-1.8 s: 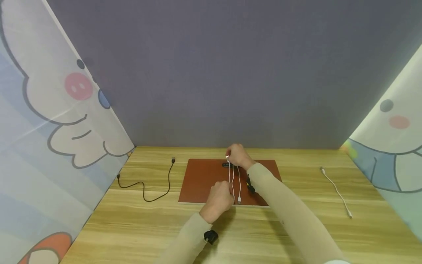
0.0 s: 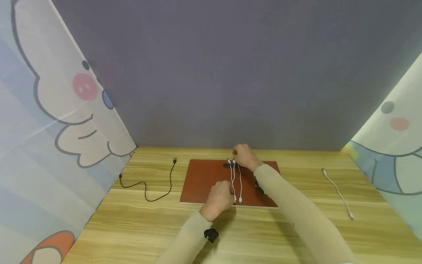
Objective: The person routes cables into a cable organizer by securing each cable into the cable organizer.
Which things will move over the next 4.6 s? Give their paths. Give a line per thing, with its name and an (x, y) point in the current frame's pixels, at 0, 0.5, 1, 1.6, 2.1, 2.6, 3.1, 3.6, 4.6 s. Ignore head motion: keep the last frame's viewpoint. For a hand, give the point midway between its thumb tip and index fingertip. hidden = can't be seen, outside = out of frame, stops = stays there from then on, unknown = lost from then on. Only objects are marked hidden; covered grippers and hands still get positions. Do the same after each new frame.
white USB cable: (338, 193) (338, 193) (338, 193) (338, 193) (338, 193) (338, 193) (335, 190) (332, 187) (313, 194)
right hand: (234, 156) (244, 158) (262, 159) (287, 157) (310, 154) (323, 167) unknown

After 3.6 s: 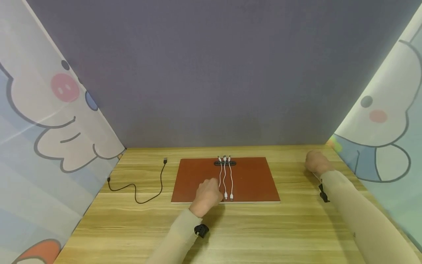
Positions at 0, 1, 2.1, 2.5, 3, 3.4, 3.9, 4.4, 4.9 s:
white USB cable: (318, 180) (301, 189) (279, 191) (268, 192) (256, 192) (247, 182) (243, 177) (242, 167) (239, 162)
left hand: (216, 199) (217, 196) (225, 193) (231, 193) (247, 200) (250, 198) (244, 195) (241, 189) (243, 187)
right hand: (315, 167) (291, 164) (265, 164) (254, 167) (245, 165) (241, 160) (240, 149) (243, 139) (239, 136)

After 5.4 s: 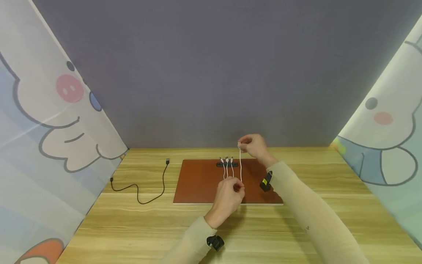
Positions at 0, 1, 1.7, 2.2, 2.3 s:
white USB cable: (241, 167) (237, 174) stops
left hand: (245, 192) (243, 197) (242, 199) stops
right hand: (239, 144) (234, 156) stops

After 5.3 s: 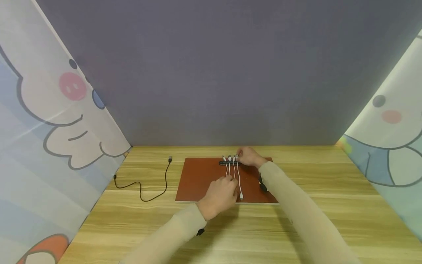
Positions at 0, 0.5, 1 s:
left hand: (234, 193) (217, 169) (195, 155)

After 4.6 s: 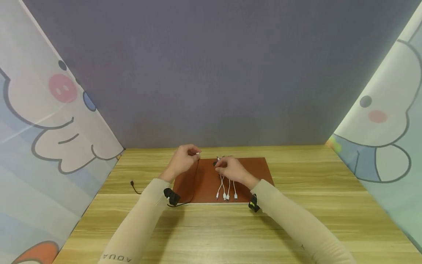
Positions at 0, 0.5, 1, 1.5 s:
black USB cable: (175, 206) (178, 204) (192, 202) (199, 203)
left hand: (199, 155) (207, 149) (206, 145) (210, 146)
right hand: (215, 170) (202, 178) (201, 182) (209, 185)

